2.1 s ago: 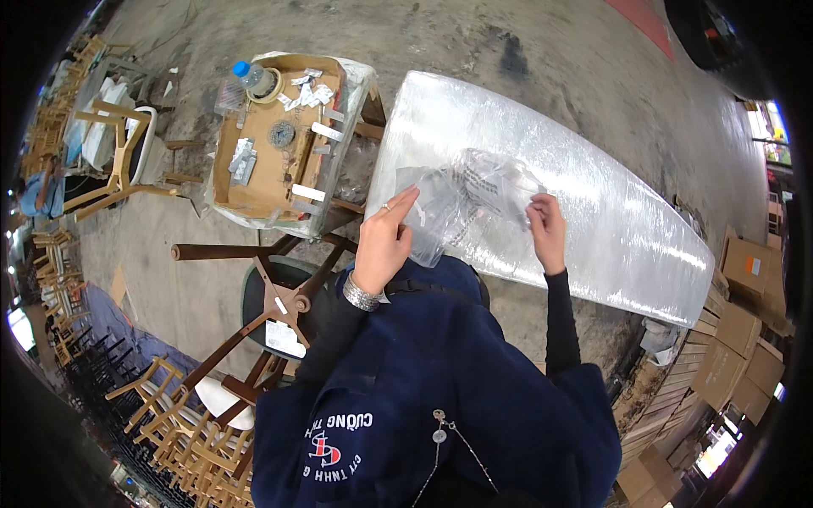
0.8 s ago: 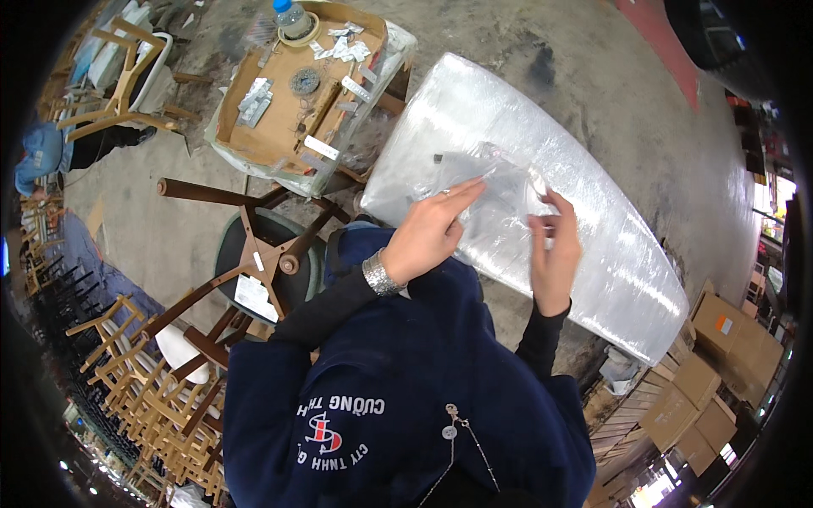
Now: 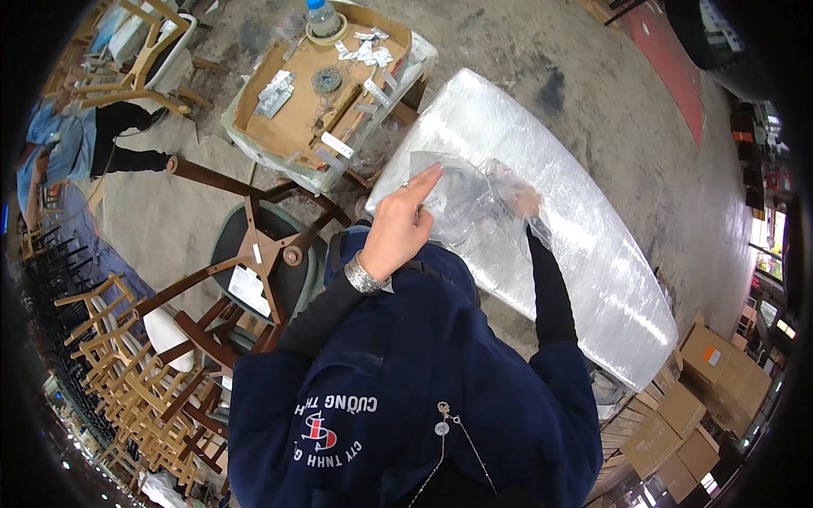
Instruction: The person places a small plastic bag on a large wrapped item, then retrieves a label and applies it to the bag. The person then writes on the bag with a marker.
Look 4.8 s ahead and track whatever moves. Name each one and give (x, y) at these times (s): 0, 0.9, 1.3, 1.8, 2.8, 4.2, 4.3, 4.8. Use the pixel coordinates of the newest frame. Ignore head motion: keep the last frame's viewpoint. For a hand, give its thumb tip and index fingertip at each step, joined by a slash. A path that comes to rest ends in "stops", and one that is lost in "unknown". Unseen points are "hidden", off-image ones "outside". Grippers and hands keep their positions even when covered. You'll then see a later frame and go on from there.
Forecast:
clear zip bag: (447, 201) (472, 215) (462, 210) (457, 213) (466, 216) (462, 200) (464, 202) (477, 212)
crumpled plastic bag of hardware: (508, 197) (522, 205) (504, 197) (520, 203) (532, 211) (498, 196) (504, 196) (543, 200)
left hand: (418, 214)/(439, 170) (438, 231)/(466, 192) (431, 230)/(455, 188) (426, 229)/(450, 191) (427, 227)/(451, 187) (419, 208)/(440, 169) (424, 205)/(449, 165) (437, 210)/(467, 173)
right hand: (508, 191)/(508, 187) (551, 246)/(550, 230) (495, 190)/(496, 186) (553, 217)/(550, 218) (565, 237)/(568, 235) (501, 185)/(503, 188) (507, 192)/(509, 195) (512, 219)/(521, 210)

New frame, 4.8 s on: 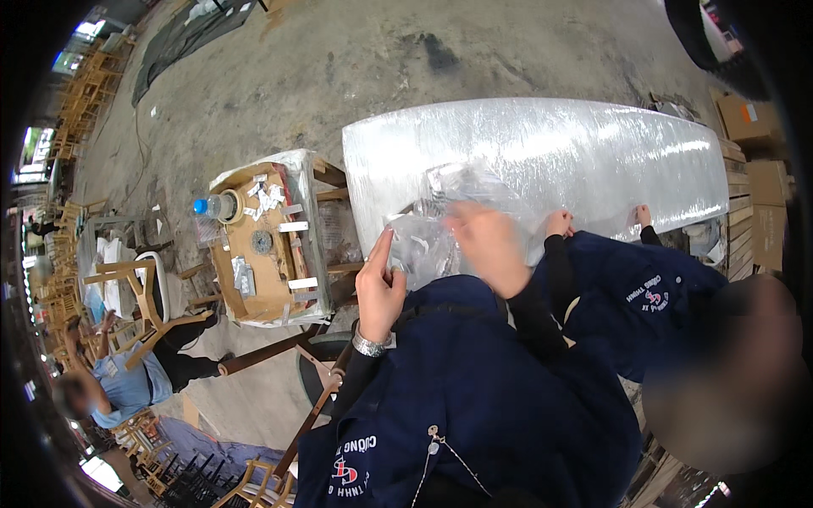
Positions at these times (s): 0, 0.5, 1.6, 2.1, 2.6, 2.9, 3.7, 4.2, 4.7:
clear zip bag: (422, 248) (411, 248) (431, 249) (418, 244) (407, 246) (421, 246) (386, 268) (377, 292) (381, 280)
left hand: (393, 274)/(387, 230) (383, 274)/(371, 231) (400, 272)/(396, 228) (402, 264)/(397, 223) (402, 275)/(396, 234) (406, 273)/(402, 233) (406, 296)/(395, 268) (377, 317)/(352, 287) (362, 286)/(348, 239)
right hand: (449, 229)/(453, 212) (451, 184)/(451, 180) (476, 225)/(469, 222) (469, 196)/(465, 183) (492, 202)/(489, 190) (493, 210)/(490, 202) (251, 277)/(251, 276) (237, 279)/(239, 275) (363, 251)/(364, 239)

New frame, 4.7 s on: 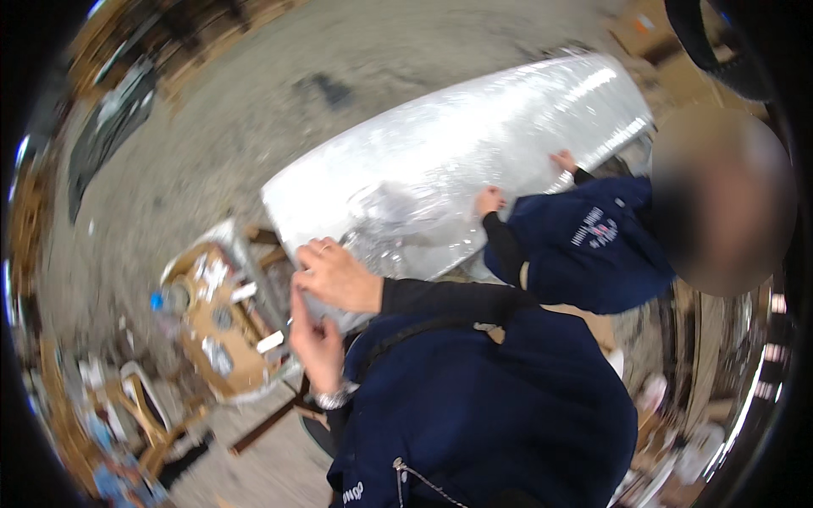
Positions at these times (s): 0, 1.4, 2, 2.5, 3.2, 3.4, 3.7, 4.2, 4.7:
clear zip bag: (337, 311) (372, 305) (564, 372) (691, 368) (709, 313) (718, 333) (722, 355) (728, 364) (717, 389)
small white printed packet: hidden hidden hidden hidden (700, 320) (711, 333) (718, 351) (725, 363) hidden
left hand: (322, 323)/(293, 284) (312, 310)/(312, 307) (463, 369)/(457, 345) (621, 342)/(619, 329) (713, 296)/(710, 299) (729, 308)/(726, 309) (735, 338)/(732, 338) (733, 353)/(732, 354) (721, 377)/(720, 380)
right hand: (310, 290)/(306, 279) (443, 254)/(444, 245) (615, 360)/(617, 355) (709, 355)/(718, 341) (701, 336)/(696, 333) (705, 351)/(701, 348) (712, 369)/(710, 367) (727, 377)/(726, 376) (712, 404)/(715, 400)

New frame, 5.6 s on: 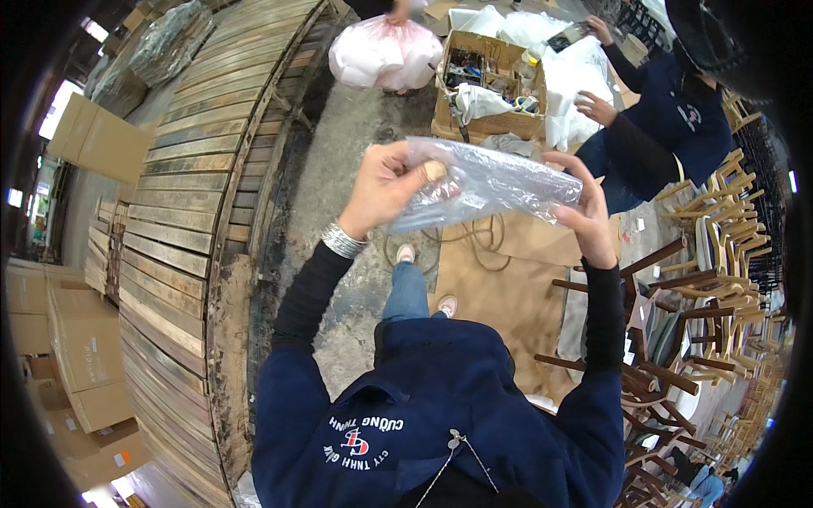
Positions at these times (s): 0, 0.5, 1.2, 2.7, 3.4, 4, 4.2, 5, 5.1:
clear zip bag: (485, 185) (435, 65) (436, 87) (457, 76) (500, 89) (456, 81) (458, 79) (433, 75) (438, 67)
roll of masking tape: hidden hidden hidden (527, 95) (527, 95) (527, 125) (527, 123) (500, 64) (494, 54)
small white printed packet: hidden (432, 73) (433, 90) (457, 77) hidden hidden hidden hidden hidden
left hand: (438, 170)/(448, 163) (355, 65)/(366, 67) (421, 90)/(426, 98) (450, 75)/(459, 67) (467, 97)/(487, 93) (456, 91)/(462, 85) (456, 87)/(460, 84) (436, 78)/(437, 81) (440, 68)/(443, 73)
right hand: (555, 201)/(545, 156) (509, 87)/(488, 64) (476, 76)/(464, 67) (469, 78)/(471, 76) (518, 87)/(517, 84) (526, 131)/(528, 131) (526, 128)/(527, 129) (510, 70)/(505, 68) (512, 57)/(505, 54)

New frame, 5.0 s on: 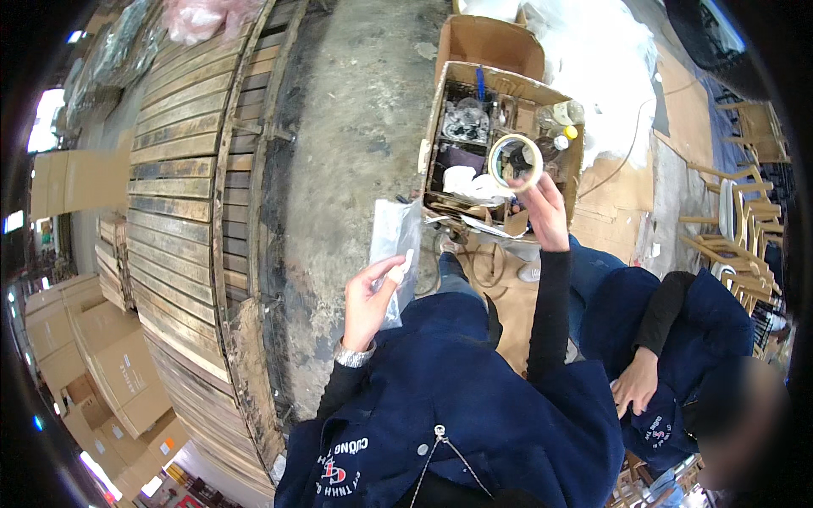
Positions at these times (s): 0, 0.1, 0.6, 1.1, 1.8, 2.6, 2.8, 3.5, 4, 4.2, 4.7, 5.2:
clear zip bag: (395, 251) (401, 243) (400, 243) (425, 265) (436, 263) (440, 285) (438, 279) (432, 302) (437, 301) (423, 298) (436, 274) (420, 279)
roll of masking tape: (516, 163) (503, 185) (451, 260) (432, 286) (430, 294) (426, 313) (421, 311) (426, 332) (440, 327) (422, 324) (445, 300) (543, 195)
strip of masking tape: hidden hidden hidden hidden hidden (479, 285) (476, 282) (507, 265) (527, 261) (533, 260) (462, 333) (340, 375)
left hand: (398, 270)/(402, 259) (403, 259)/(410, 249) (413, 283)/(411, 254) (421, 304)/(421, 289) (426, 293)/(426, 283) (432, 316)/(432, 303) (425, 316)/(424, 302) (423, 336)/(415, 322) (435, 335)/(425, 325) (420, 321)/(411, 317) (430, 288)/(434, 288) (420, 302)/(428, 268)
right hand: (528, 189)/(521, 177) (532, 211)/(522, 196) (489, 244)/(467, 237) (442, 281)/(450, 263) (447, 298)/(440, 292) (532, 242)/(537, 246) (545, 239)/(556, 228) (464, 325)/(468, 315) (483, 288)/(494, 286) (538, 260)/(537, 265) (458, 287)/(478, 291) (515, 227)/(523, 219)

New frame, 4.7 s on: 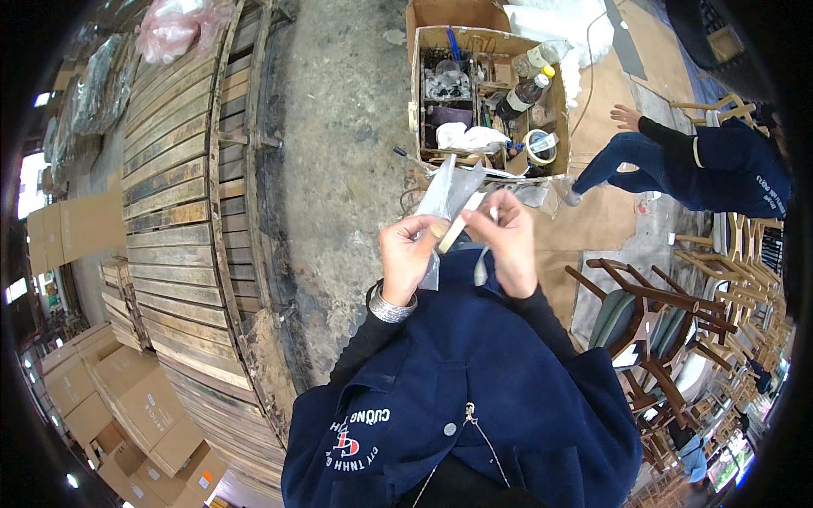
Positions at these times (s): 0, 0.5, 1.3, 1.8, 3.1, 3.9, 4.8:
clear zip bag: (445, 206) (430, 209) (327, 440) outside outside outside outside
roll of masking tape: (460, 222) (531, 113) hidden hidden hidden hidden hidden
strip of masking tape: (484, 260) (362, 332) (226, 399) outside outside hidden outside
left hand: (441, 219)/(446, 222) (434, 233)/(436, 198) (332, 440)/(313, 432) outside outside outside outside
right hand: (469, 212)/(491, 212) (512, 149)/(518, 142) (274, 414)/(230, 389) outside outside outside outside

